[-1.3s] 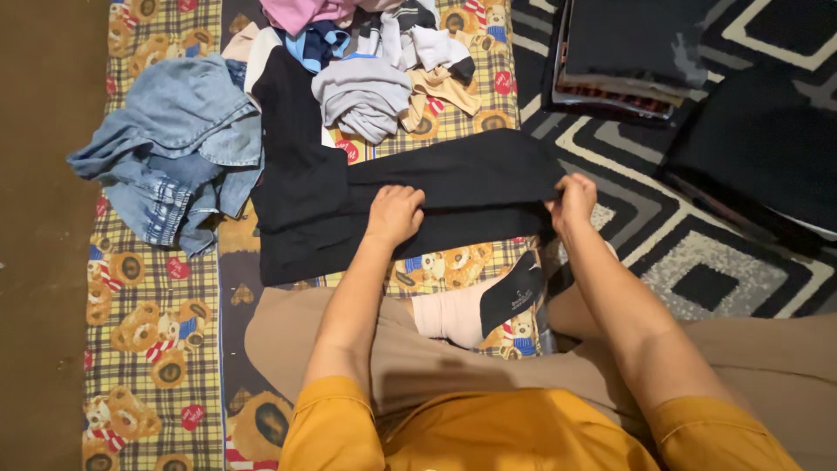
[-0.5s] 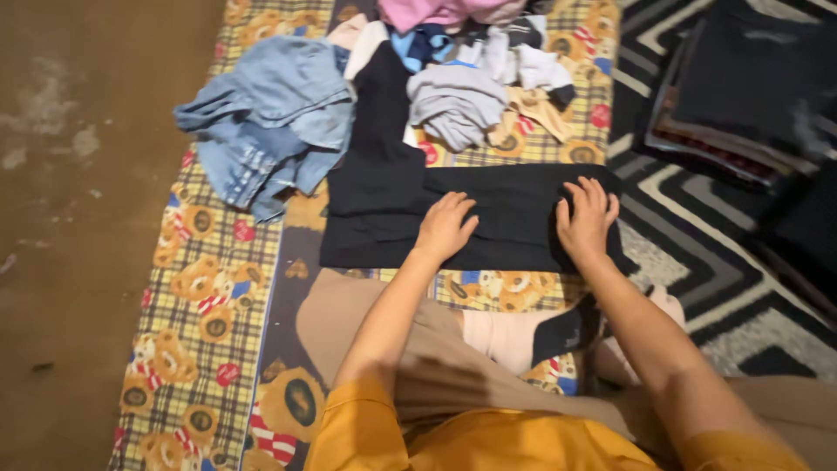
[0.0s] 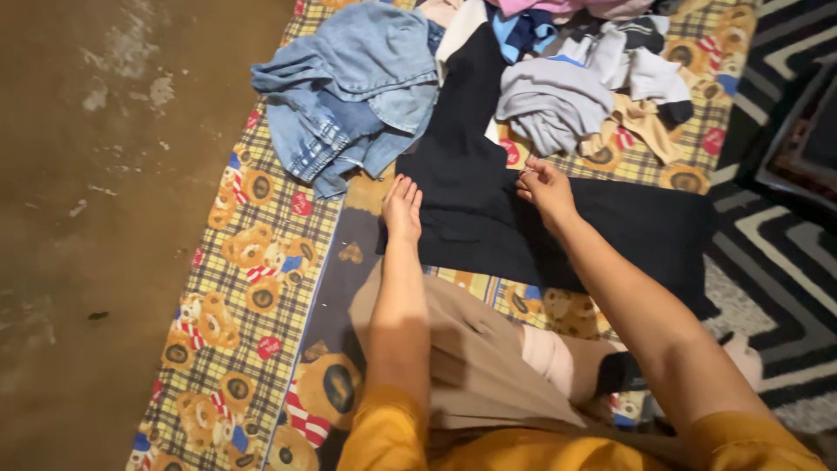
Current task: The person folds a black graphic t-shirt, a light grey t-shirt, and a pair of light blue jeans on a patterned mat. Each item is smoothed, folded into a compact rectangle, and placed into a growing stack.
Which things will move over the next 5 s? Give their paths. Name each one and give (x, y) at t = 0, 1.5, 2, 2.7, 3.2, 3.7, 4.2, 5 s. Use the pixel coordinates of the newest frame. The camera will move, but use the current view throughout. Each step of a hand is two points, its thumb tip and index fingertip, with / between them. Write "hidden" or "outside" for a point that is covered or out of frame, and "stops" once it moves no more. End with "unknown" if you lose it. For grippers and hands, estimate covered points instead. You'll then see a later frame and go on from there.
left hand: (403, 181)/(401, 173) (422, 245)/(424, 231) (407, 254)/(413, 228) (418, 185)/(411, 186) (405, 172)/(397, 175) (394, 146)/(390, 148) (388, 146)/(384, 149) (571, 269)/(573, 258)
right hand: (523, 173)/(526, 162) (474, 271)/(465, 259) (483, 266)/(475, 256) (487, 199)/(494, 210) (494, 203)/(505, 189) (496, 208)/(500, 177) (499, 211)/(505, 178) (696, 271)/(697, 263)

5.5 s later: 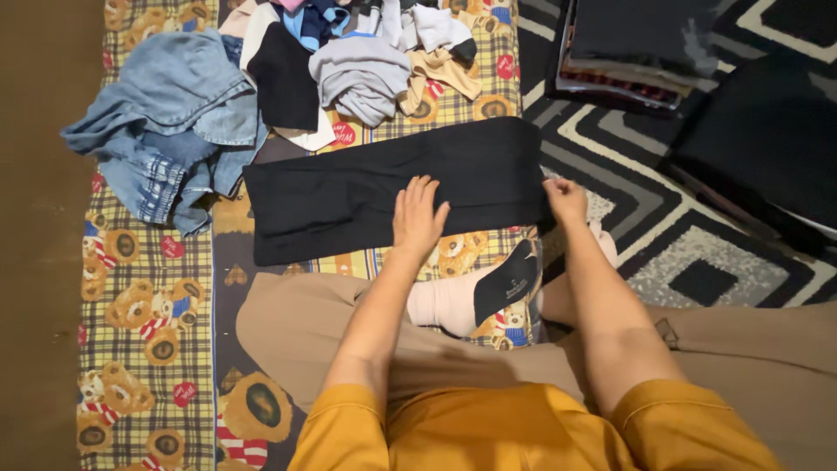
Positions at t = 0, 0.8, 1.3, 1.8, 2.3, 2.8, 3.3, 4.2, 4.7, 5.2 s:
black graphic t-shirt: (399, 191) (400, 191) (410, 187) (372, 196) (363, 200) (367, 196) (370, 196) (412, 185) stops
left hand: (447, 205)/(436, 180) (468, 217)/(448, 182) (481, 222)/(488, 182) (363, 180)/(384, 179) (369, 191)/(377, 194) (379, 191)/(369, 179) (388, 194)/(371, 178) (432, 194)/(426, 176) (414, 210)/(410, 201) (428, 216)/(417, 212)
right hand: (543, 178)/(551, 180) (526, 191)/(531, 190) (559, 168)/(546, 166) (439, 181)/(444, 146) (389, 218)/(388, 180) (466, 169)/(478, 165) (460, 171)/(471, 172) (541, 121)/(538, 115) (526, 143)/(523, 139) (500, 224)/(506, 209)

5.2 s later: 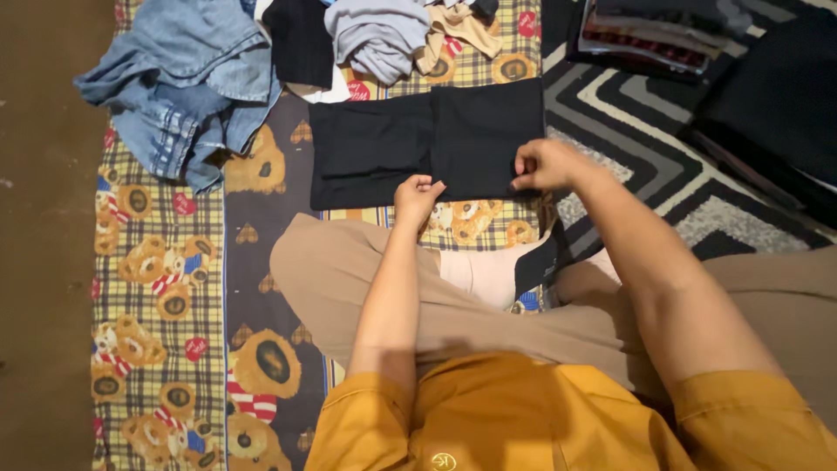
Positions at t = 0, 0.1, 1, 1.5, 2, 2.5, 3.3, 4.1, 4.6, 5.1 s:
black graphic t-shirt: (429, 147) (424, 145) (431, 149) (430, 147) (427, 152) (426, 156) (428, 142) (426, 143) (483, 134) (434, 149)
left hand: (443, 184)/(431, 180) (440, 183)/(426, 178) (438, 160)/(430, 150) (441, 131)/(434, 123) (437, 104)/(429, 91) (437, 100)/(428, 97) (478, 129)/(462, 98) (475, 156)/(449, 129) (539, 139)/(507, 122) (370, 133)/(396, 142)
right hand: (517, 189)/(524, 174) (519, 200)/(526, 177) (518, 138)/(517, 131) (531, 92)/(529, 77) (524, 89)/(531, 83) (529, 87)/(536, 90) (495, 127)/(498, 92) (520, 140)/(531, 141) (580, 103)/(584, 88) (423, 138)/(435, 126)

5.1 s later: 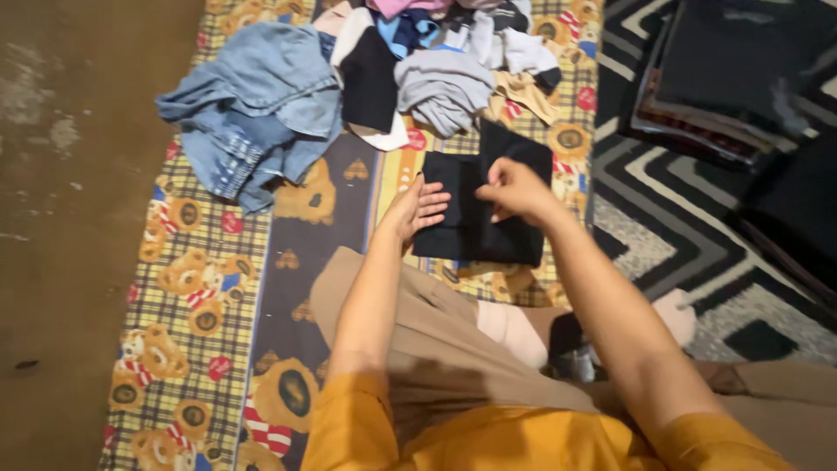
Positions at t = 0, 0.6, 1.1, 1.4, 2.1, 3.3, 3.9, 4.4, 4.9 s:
black graphic t-shirt: (484, 203) (477, 201) (476, 204) (473, 203) (511, 202) (505, 193) (504, 194) (501, 197) (502, 205)
left hand: (422, 176)/(443, 187) (419, 178)/(428, 194) (431, 199)/(422, 198) (441, 195)/(426, 193) (452, 169)/(475, 175) (463, 232)/(453, 230) (459, 229)/(448, 222) (460, 229)/(452, 227) (451, 187)/(451, 182)
right hand: (479, 194)/(492, 184) (433, 200)/(436, 192) (517, 202)/(544, 189) (507, 207)/(513, 197) (517, 266)/(506, 253) (563, 219)/(565, 231) (560, 222)/(570, 218) (551, 234)/(550, 228) (554, 174)/(549, 177)

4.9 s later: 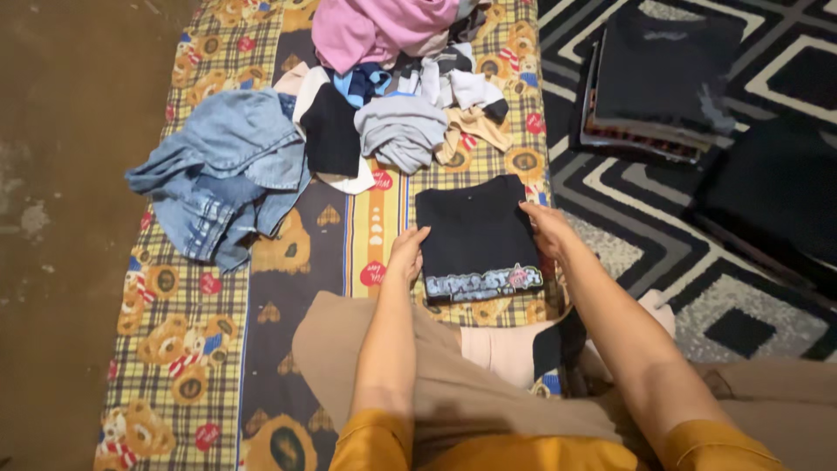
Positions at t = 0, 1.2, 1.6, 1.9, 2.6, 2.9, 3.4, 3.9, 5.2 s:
black graphic t-shirt: (479, 241) (473, 232) (473, 236) (477, 238) (506, 228) (582, 161) (721, 47) (690, 73) (705, 62)
left hand: (428, 229)/(428, 224) (470, 224)/(459, 198) (461, 232)/(438, 208) (456, 243)/(417, 220) (466, 243)/(464, 230) (528, 173)/(528, 154) (648, 75)/(642, 56) (632, 94)/(618, 83) (520, 144)/(501, 115)
right hand: (522, 206)/(518, 210) (476, 227)/(487, 193) (491, 241)/(506, 208) (509, 247)/(537, 214) (538, 224)/(533, 208) (624, 167)/(627, 144) (764, 73)/(780, 60) (734, 93)/(741, 91) (636, 114)/(638, 78)

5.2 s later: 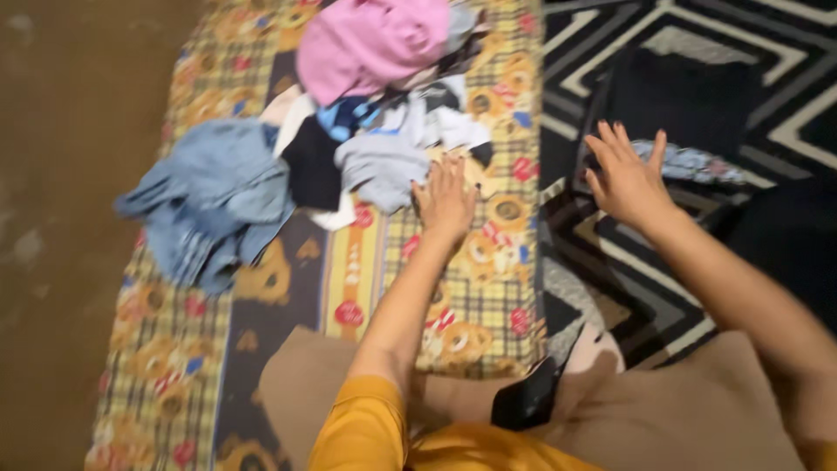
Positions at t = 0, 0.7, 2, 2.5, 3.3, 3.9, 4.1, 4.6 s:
light grey t-shirt: (382, 169) (382, 169) (360, 252) (358, 299) (385, 304) (418, 232) (468, 224) (484, 219)
left hand: (476, 192)/(458, 161) (375, 221)/(364, 199) (320, 280)/(305, 264) (309, 316)/(299, 295) (329, 330)/(303, 298) (253, 268)/(255, 258) (321, 241)/(333, 223) (354, 293)/(380, 274)
right hand: (587, 176)/(590, 138) (460, 247)/(441, 231) (391, 264)/(393, 228) (383, 284)/(372, 261) (410, 251)/(428, 235) (559, 205)/(536, 181) (631, 139)/(583, 130) (448, 127)/(468, 60)

